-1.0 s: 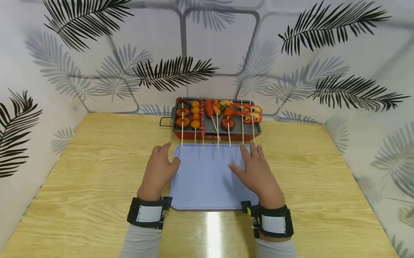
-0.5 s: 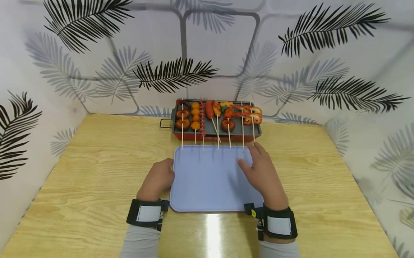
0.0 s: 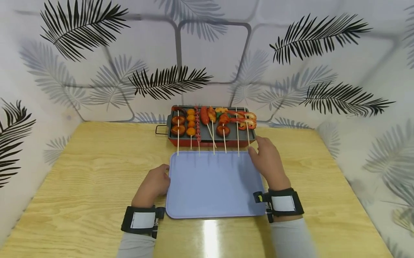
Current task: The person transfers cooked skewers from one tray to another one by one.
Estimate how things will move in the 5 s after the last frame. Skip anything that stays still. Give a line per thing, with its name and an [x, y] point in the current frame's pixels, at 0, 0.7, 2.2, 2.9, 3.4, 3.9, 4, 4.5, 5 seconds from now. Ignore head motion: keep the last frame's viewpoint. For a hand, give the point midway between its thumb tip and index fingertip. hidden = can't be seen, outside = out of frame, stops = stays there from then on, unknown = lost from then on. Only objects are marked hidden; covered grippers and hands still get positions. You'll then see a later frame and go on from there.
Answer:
pale shrimp skewer: [248, 123] [247, 122] [254, 122] [259, 150] [256, 171] [252, 176] [251, 176] [244, 173] [244, 173]
right hand: [250, 141] [250, 134] [253, 145] [259, 172] [259, 192] [258, 194] [257, 194] [259, 190] [255, 183]

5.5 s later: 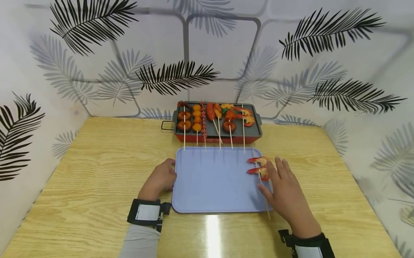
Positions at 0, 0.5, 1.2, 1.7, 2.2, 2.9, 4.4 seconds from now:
orange shrimp skewer: [245, 119] [245, 119] [245, 119] [244, 118] [247, 118] [245, 116] [253, 119]
right hand: [260, 171] [254, 155] [243, 138] [242, 138] [242, 140] [242, 141] [249, 150]

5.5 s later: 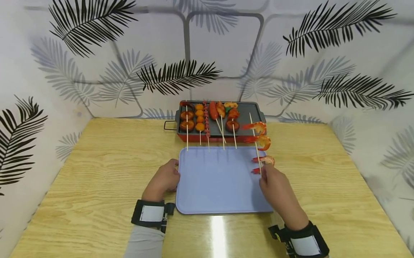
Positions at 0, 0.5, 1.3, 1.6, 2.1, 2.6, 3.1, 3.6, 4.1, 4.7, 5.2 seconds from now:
orange shrimp skewer: [257, 140] [259, 157] [255, 166] [252, 163] [248, 161] stops
right hand: [258, 172] [261, 185] [258, 191] [256, 189] [252, 186] [246, 182] [246, 173] [242, 144] [235, 136] [232, 140] [231, 143]

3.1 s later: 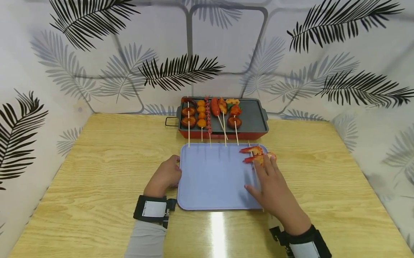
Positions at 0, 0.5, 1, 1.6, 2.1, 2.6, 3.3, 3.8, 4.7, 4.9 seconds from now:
mixed vegetable skewer: [235, 115] [235, 115] [234, 115] [235, 114] [236, 113] [236, 113] [235, 112] [239, 112] [248, 129] [246, 133]
right hand: [247, 170] [244, 141] [237, 133] [234, 137] [233, 140] [233, 141] [234, 140] [238, 143] [246, 161] [245, 165]

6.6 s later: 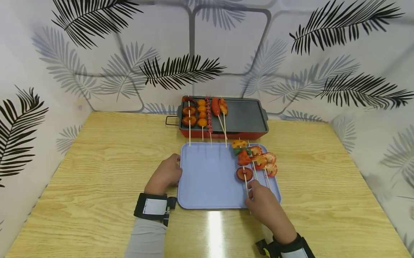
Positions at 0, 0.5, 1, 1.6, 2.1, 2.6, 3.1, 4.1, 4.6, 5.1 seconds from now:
chicken wing skewer: [223, 110] [223, 110] [223, 110] [223, 110] [223, 110] [223, 110] [223, 110] [225, 109] [229, 106] [233, 106]
right hand: [246, 189] [246, 191] [245, 182] [237, 175] [235, 160] [230, 140] [227, 134] [231, 138] [232, 141] [232, 143]

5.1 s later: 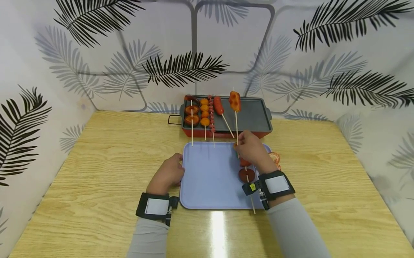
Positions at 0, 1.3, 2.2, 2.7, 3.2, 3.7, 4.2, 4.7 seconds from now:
chicken wing skewer: [235, 105] [246, 126] [242, 148] [233, 154] [230, 157] stops
right hand: [235, 143] [245, 169] [245, 188] [238, 191] [236, 191] [235, 187] [231, 186] [271, 162]

